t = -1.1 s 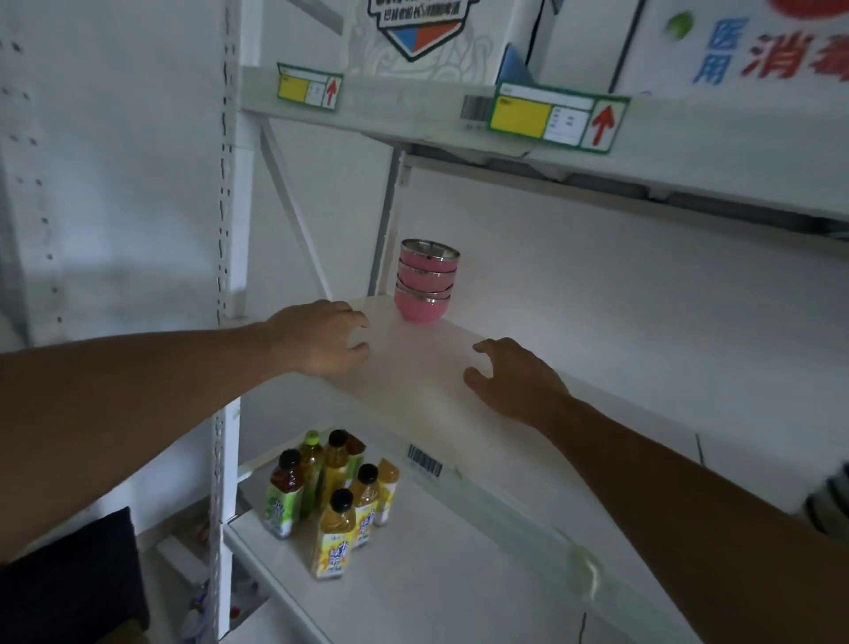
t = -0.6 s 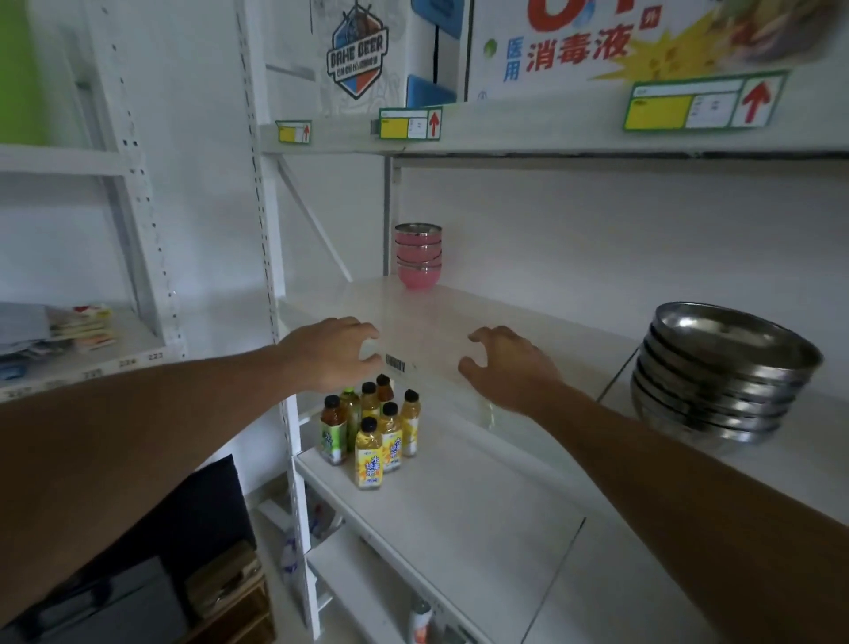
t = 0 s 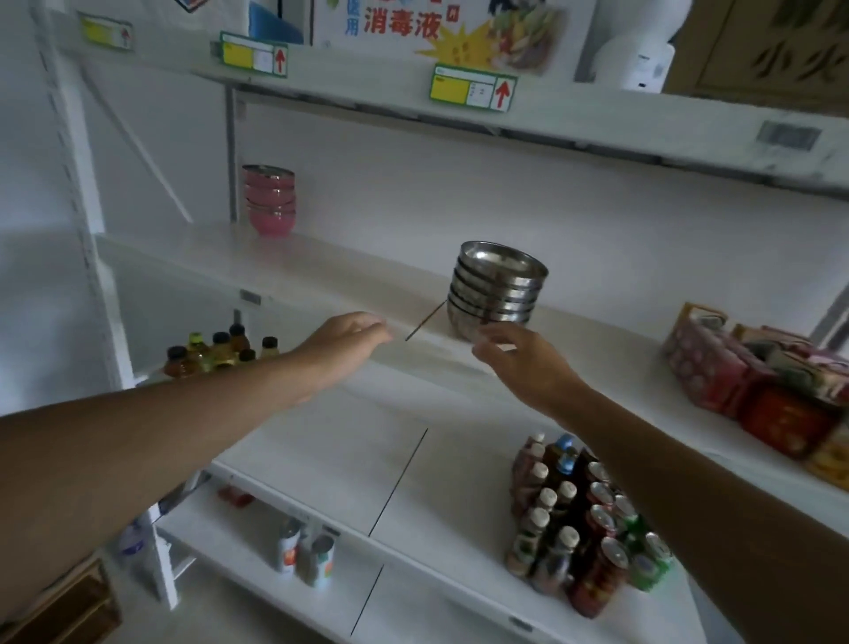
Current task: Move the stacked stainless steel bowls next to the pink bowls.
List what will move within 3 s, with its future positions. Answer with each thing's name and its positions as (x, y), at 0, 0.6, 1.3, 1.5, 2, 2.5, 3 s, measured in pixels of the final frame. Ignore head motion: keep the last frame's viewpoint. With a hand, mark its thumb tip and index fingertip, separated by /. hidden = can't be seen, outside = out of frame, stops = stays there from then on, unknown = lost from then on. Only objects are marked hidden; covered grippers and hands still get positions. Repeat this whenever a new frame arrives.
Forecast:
stack of stainless steel bowls: (495, 291) (495, 291) (407, 257) (347, 245) (285, 229) (294, 234) (303, 231)
left hand: (390, 328)/(392, 326) (470, 336)/(477, 314) (383, 302)/(382, 278) (318, 288)/(318, 264) (257, 262)/(260, 243) (268, 260)/(270, 245) (271, 258)/(279, 219)
right hand: (475, 344)/(478, 329) (528, 334)/(538, 308) (429, 304)/(432, 280) (366, 291)/(372, 268) (303, 268)/(308, 249) (307, 267)/(313, 252) (304, 264)/(318, 238)

